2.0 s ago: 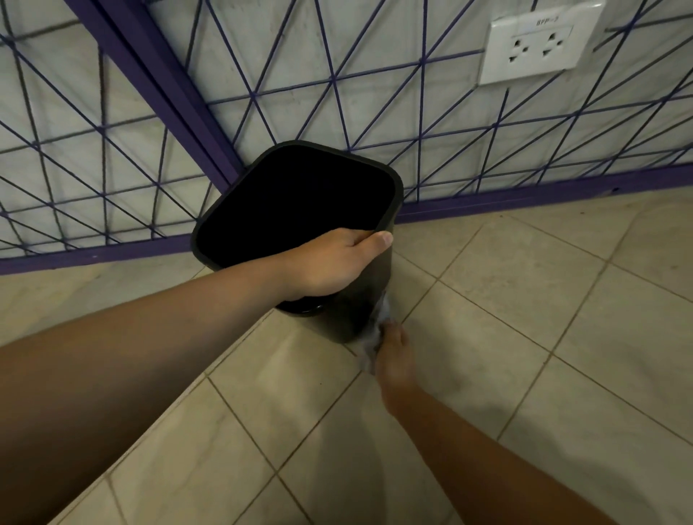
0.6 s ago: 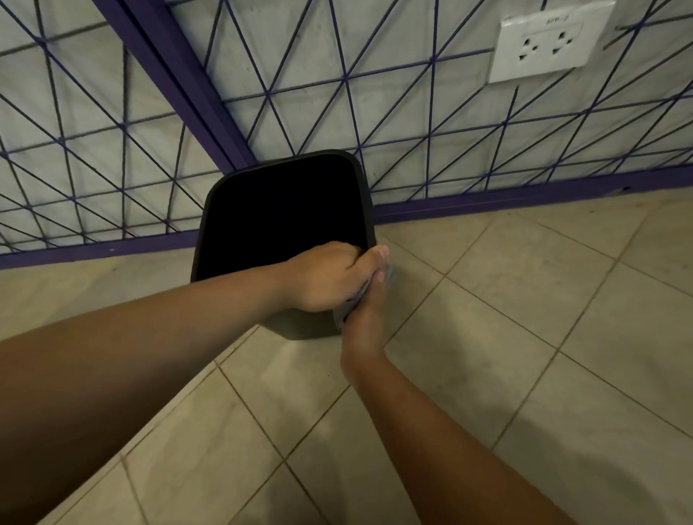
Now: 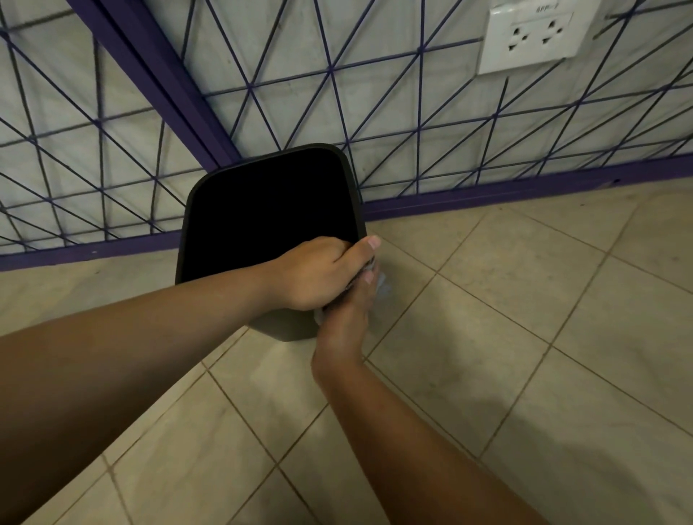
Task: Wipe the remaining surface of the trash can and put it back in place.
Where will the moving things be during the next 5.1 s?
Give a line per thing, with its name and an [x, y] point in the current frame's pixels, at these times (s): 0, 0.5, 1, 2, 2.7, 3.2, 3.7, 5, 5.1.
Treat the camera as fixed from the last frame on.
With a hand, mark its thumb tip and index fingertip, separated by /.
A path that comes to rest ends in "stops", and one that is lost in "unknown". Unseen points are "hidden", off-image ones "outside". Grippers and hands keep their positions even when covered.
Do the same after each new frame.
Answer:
black trash can: [276, 227] [276, 226] [285, 221] stops
gray cleaning cloth: [377, 288] [381, 284] [360, 287] [390, 270] [363, 303] [362, 299] [366, 293] stops
left hand: [381, 236]/[349, 289] [376, 227]/[352, 290] [388, 211]/[357, 272] [391, 213]/[359, 276] [398, 240]/[357, 273] [402, 236]/[354, 273] [399, 234]/[356, 275] [401, 235]/[362, 275] [401, 235]/[362, 275]
right hand: [373, 257]/[365, 255] [373, 256]/[370, 248] [384, 261]/[371, 251] [379, 260]/[383, 245] [378, 267]/[374, 274] [379, 288]/[375, 272] [383, 272]/[378, 268] [383, 277]/[382, 273] [383, 283]/[383, 276]

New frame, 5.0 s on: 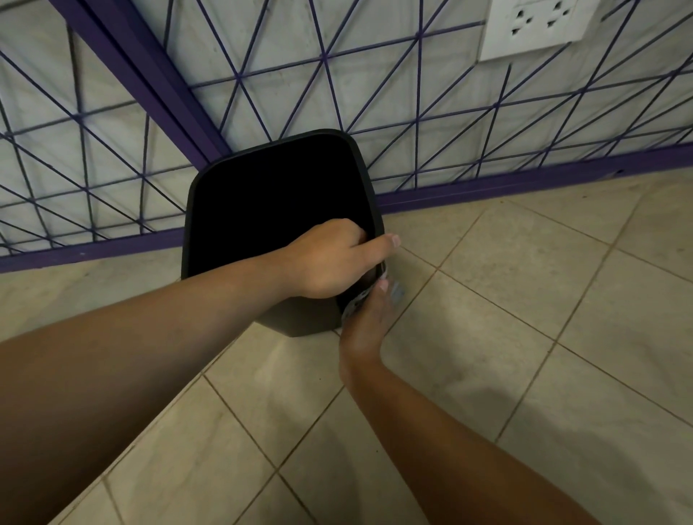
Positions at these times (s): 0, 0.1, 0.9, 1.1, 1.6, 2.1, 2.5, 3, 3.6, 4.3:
black trash can: [283, 218] [283, 218] [286, 216] [286, 216] [285, 217] [284, 228] [274, 232] [270, 224] [275, 221] [275, 218]
gray cleaning cloth: [365, 296] [368, 294] [369, 292] [371, 296] [373, 288] [426, 285] [409, 296] [377, 214] [375, 226] [377, 230]
left hand: [402, 232]/[362, 275] [402, 232]/[362, 275] [400, 238]/[362, 275] [400, 236]/[358, 273] [401, 239]/[361, 274] [331, 323]/[309, 318] [356, 257]/[356, 246] [354, 238]/[361, 267] [360, 232]/[365, 265] [363, 231]/[367, 264]
right hand: [383, 276]/[381, 271] [383, 282]/[382, 274] [381, 279]/[371, 262] [385, 282]/[373, 268] [382, 294]/[361, 284] [437, 269]/[428, 264] [416, 302]/[405, 296] [366, 224]/[357, 227] [383, 219]/[363, 216] [371, 231]/[373, 224]

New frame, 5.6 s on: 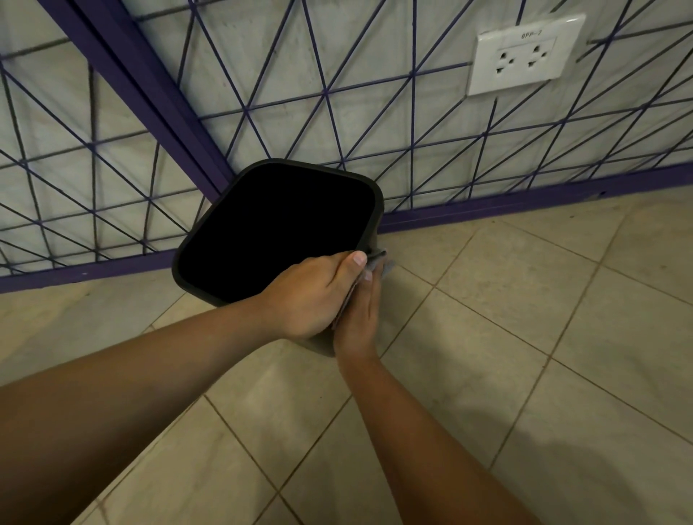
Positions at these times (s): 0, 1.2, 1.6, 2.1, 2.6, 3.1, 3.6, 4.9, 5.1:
gray cleaning cloth: [375, 261] [386, 243] [386, 242] [393, 226] [388, 232] [393, 229] [386, 238] [388, 264] [383, 272]
left hand: [364, 250]/[365, 284] [366, 256]/[362, 287] [367, 255]/[367, 283] [366, 254]/[371, 276] [369, 254]/[376, 275] [370, 252]/[368, 280] [379, 252]/[384, 268] [375, 269]/[373, 281] [374, 267]/[371, 283]
right hand: [359, 259]/[377, 248] [373, 250]/[389, 235] [371, 248]/[393, 227] [383, 237]/[396, 219] [380, 241]/[399, 219] [385, 239]/[381, 220] [374, 249]/[390, 228] [385, 263]/[372, 263] [376, 272]/[368, 270]

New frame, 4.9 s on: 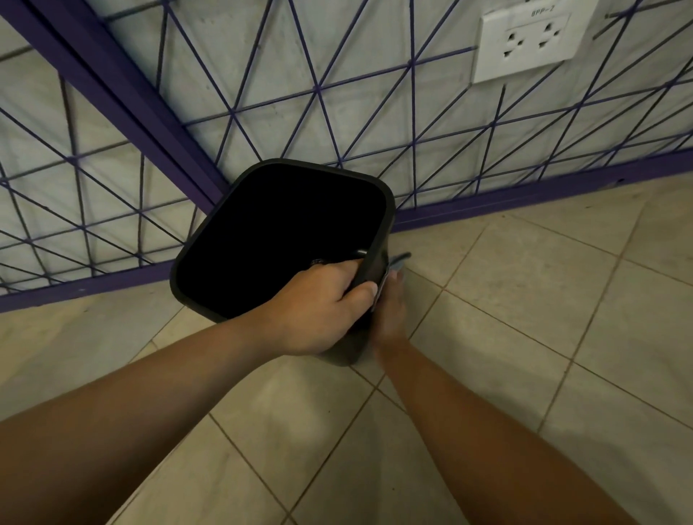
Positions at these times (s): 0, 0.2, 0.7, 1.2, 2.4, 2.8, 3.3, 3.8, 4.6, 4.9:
gray cleaning cloth: [393, 267] [389, 278] [398, 271] [397, 266] [398, 258] [398, 262] [401, 276] [401, 264] [406, 222] [399, 272]
left hand: [380, 281]/[379, 293] [379, 280]/[376, 296] [382, 282]/[377, 299] [381, 279]/[374, 304] [382, 275]/[375, 300] [381, 276]/[371, 301] [385, 279]/[374, 303] [387, 277]/[379, 302] [387, 276]/[394, 289] [387, 271]/[377, 300]
right hand: [390, 268]/[377, 267] [381, 279]/[372, 275] [395, 277]/[392, 267] [384, 267]/[379, 263] [395, 270]/[376, 265] [391, 270]/[373, 268] [389, 281]/[373, 284] [400, 266]/[378, 269] [396, 233]/[392, 214] [393, 278]/[382, 272]

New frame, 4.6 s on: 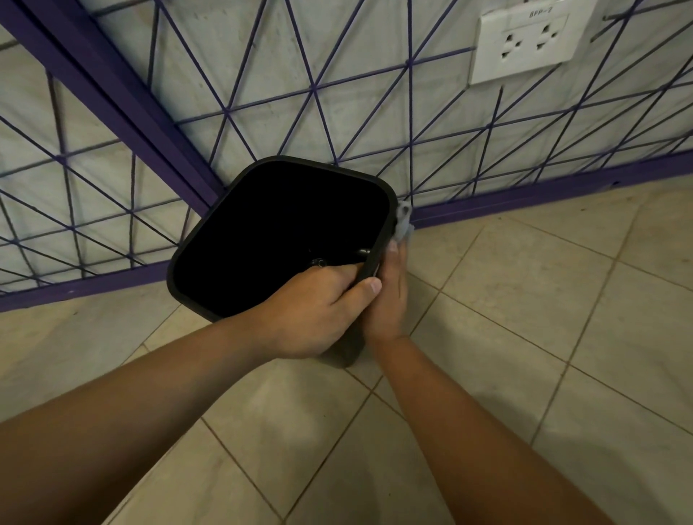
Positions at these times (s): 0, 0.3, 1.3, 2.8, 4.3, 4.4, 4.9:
black trash can: [287, 247] [287, 247] [289, 243] [274, 258] [279, 254] stops
gray cleaning cloth: [403, 224] [396, 274] [376, 306] [325, 362] [382, 320] [409, 313] [329, 333]
left hand: [384, 279]/[391, 292] [384, 274]/[374, 304] [382, 256]/[370, 266] [345, 288]/[331, 299] [356, 279]/[342, 287] [356, 277]/[343, 288] [363, 273]/[341, 292]
right hand: [393, 235]/[389, 216] [390, 280]/[378, 274] [373, 303]/[361, 306] [332, 348]/[332, 349] [397, 299]/[389, 302] [423, 287]/[408, 288] [345, 310]/[326, 297]

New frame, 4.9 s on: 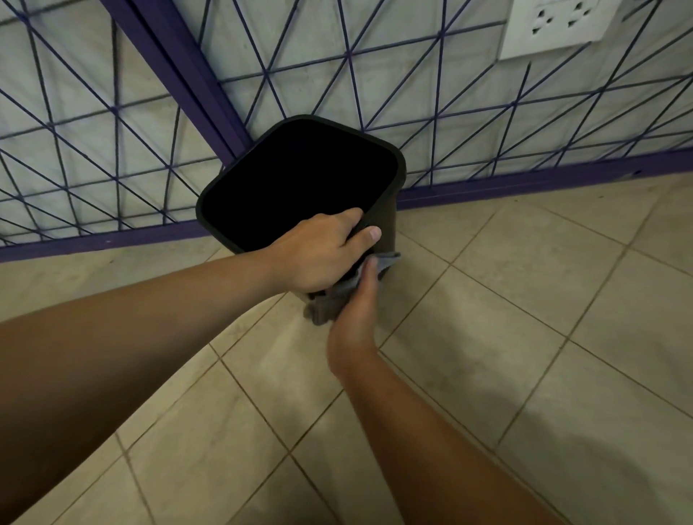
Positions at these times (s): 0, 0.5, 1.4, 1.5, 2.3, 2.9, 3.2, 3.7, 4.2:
black trash can: [306, 201] [305, 198] [306, 229] [298, 233] [289, 221] [287, 221] [288, 218] stops
gray cleaning cloth: [344, 287] [364, 271] [443, 298] [438, 294] [363, 294] [383, 244] [387, 246] stops
left hand: [381, 225]/[360, 244] [380, 226]/[358, 246] [304, 301]/[315, 297] [283, 314]/[299, 305] [378, 246]/[356, 287] [387, 252]/[369, 284] [393, 262]/[356, 292] [387, 260]/[351, 291] [387, 251]/[358, 293]
right hand: [360, 266]/[344, 255] [370, 256]/[363, 254] [475, 279]/[448, 277] [471, 267]/[441, 267] [384, 277]/[419, 259] [384, 247]/[366, 242] [387, 259]/[366, 249] [381, 256]/[368, 241] [383, 268]/[365, 267]

